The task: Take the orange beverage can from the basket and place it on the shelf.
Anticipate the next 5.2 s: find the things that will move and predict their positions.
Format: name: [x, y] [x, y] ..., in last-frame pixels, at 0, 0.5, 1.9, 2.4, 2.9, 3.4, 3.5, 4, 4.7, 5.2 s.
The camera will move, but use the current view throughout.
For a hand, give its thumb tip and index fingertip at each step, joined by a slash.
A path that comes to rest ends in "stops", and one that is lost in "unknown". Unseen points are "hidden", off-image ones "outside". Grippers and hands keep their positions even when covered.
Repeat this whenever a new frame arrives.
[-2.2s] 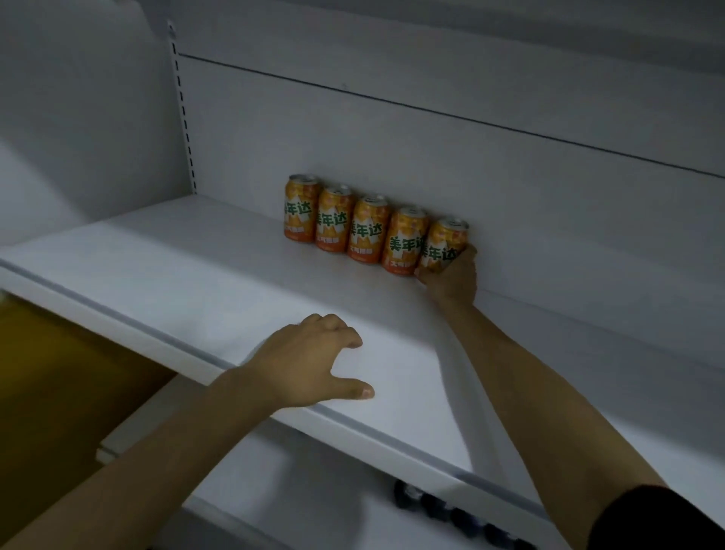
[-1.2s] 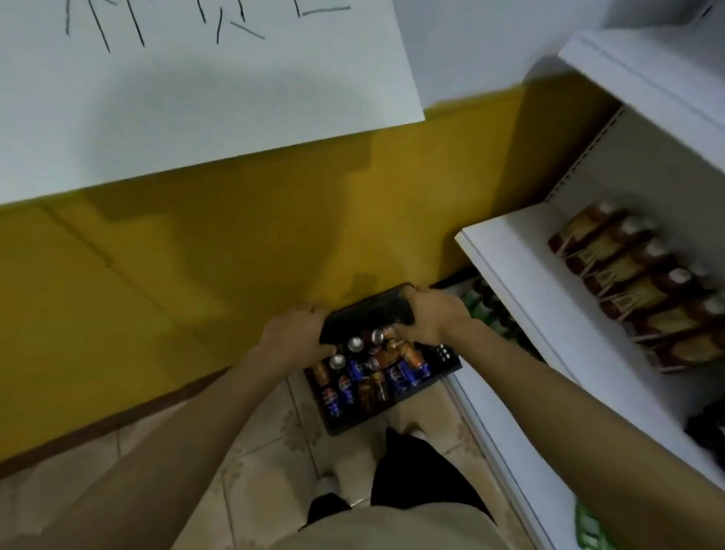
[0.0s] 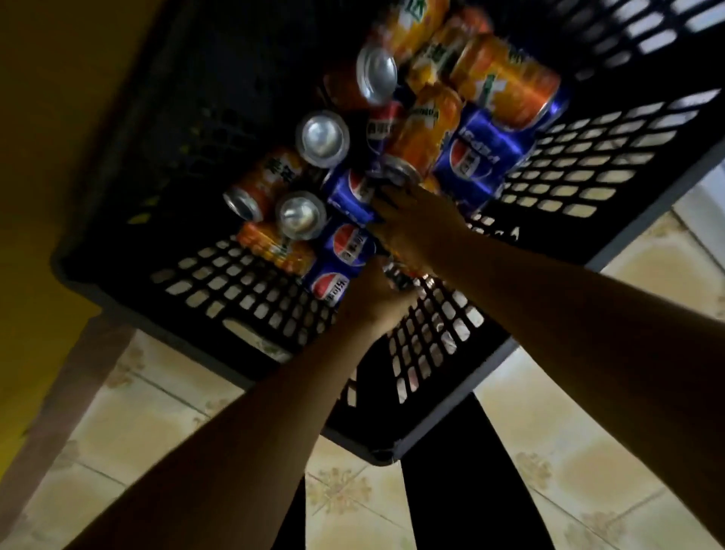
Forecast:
orange Mirinda can: [406, 263] [483, 299] hidden hidden hidden hidden hidden hidden hidden hidden
left hand: [420, 286]/[394, 265] [536, 390]/[461, 279] unknown
right hand: [391, 246]/[366, 218] [490, 280]/[466, 206] unknown

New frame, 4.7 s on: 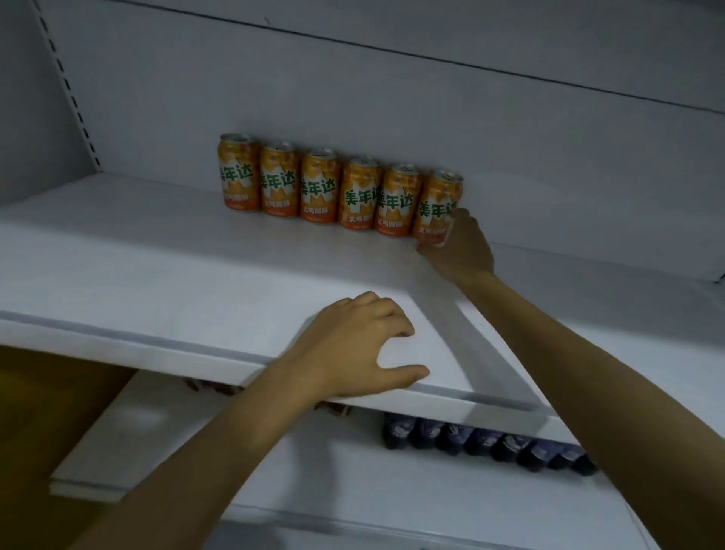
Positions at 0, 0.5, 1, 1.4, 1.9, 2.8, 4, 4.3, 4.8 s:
left hand: [424, 367]/[413, 328] outside/[261, 544] outside unknown
right hand: [415, 241]/[450, 215] outside/[293, 461] outside outside outside outside outside outside unknown

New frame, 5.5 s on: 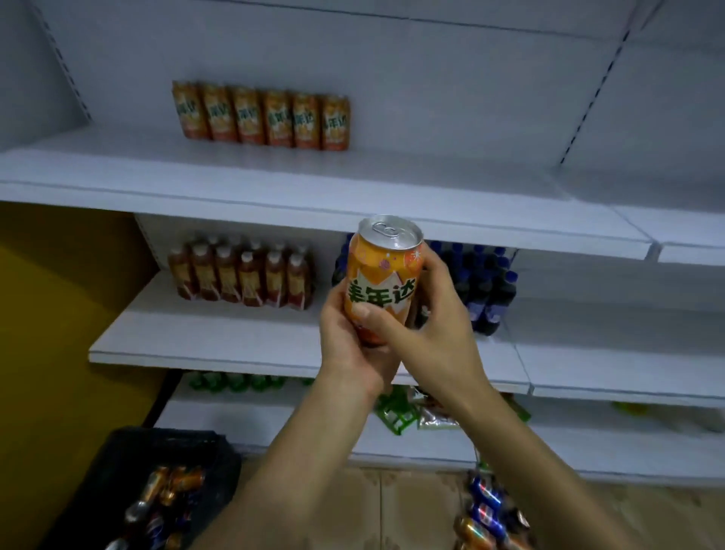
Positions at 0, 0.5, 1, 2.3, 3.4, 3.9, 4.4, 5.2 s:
orange Mirinda can: [383, 279] [379, 120] [358, 127] stops
orange Mirinda can: [179, 543] [179, 543] [179, 543] [179, 543] [179, 543] [179, 543] [179, 543] [145, 524]
left hand: [357, 277]/[396, 268] [358, 197]/[356, 193] [352, 204]/[346, 202] [345, 216]/[347, 194] outside outside outside [144, 510]/[153, 521]
right hand: [351, 312]/[399, 241] [363, 128]/[386, 109] [345, 136]/[354, 124] [349, 148]/[376, 139] [79, 527]/[74, 482] [134, 514]/[148, 492] [169, 532]/[171, 522] [127, 502]/[147, 517]

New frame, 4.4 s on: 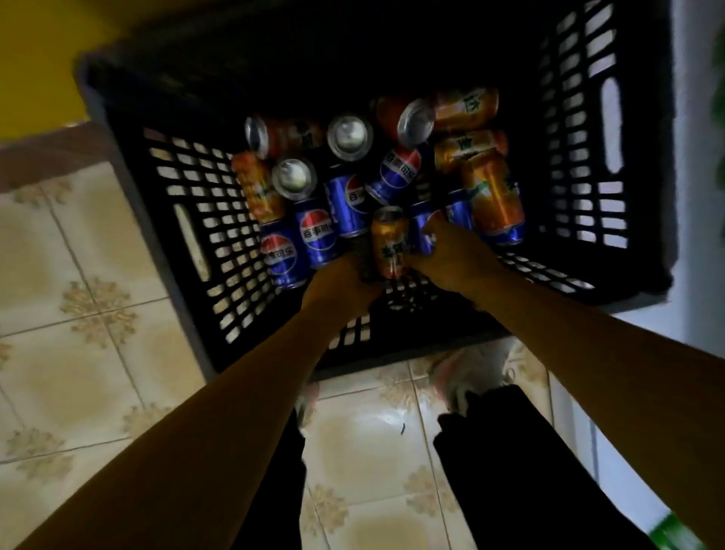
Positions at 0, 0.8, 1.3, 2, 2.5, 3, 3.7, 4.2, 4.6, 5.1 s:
orange Mirinda can: [390, 242] [413, 248] hidden hidden hidden hidden hidden hidden hidden hidden
left hand: [379, 281]/[371, 268] [443, 241]/[419, 253] unknown
right hand: [402, 256]/[417, 233] [450, 168]/[420, 216] unknown

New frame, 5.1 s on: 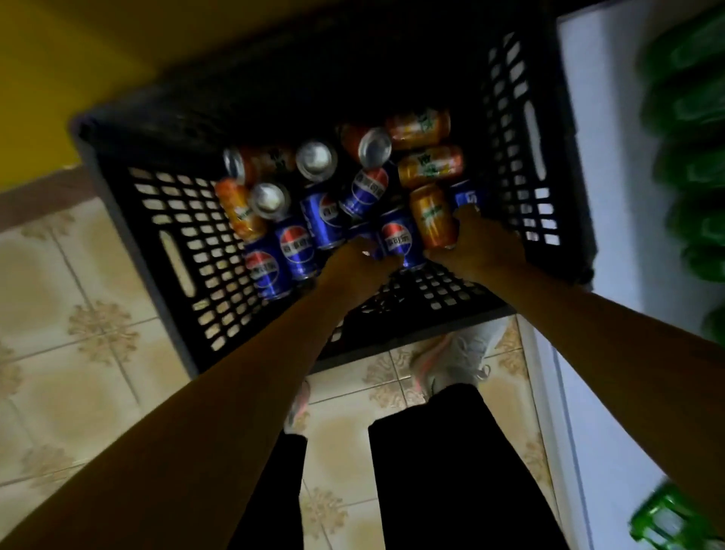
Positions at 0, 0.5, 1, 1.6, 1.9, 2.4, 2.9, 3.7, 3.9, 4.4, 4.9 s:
orange Mirinda can: [433, 215] [432, 217] [474, 357] hidden hidden hidden hidden hidden hidden hidden hidden
left hand: [400, 256]/[377, 258] [425, 271]/[399, 262] [511, 421]/[476, 396] unknown
right hand: [419, 254]/[450, 218] [412, 216]/[446, 203] [710, 268]/[502, 303] unknown

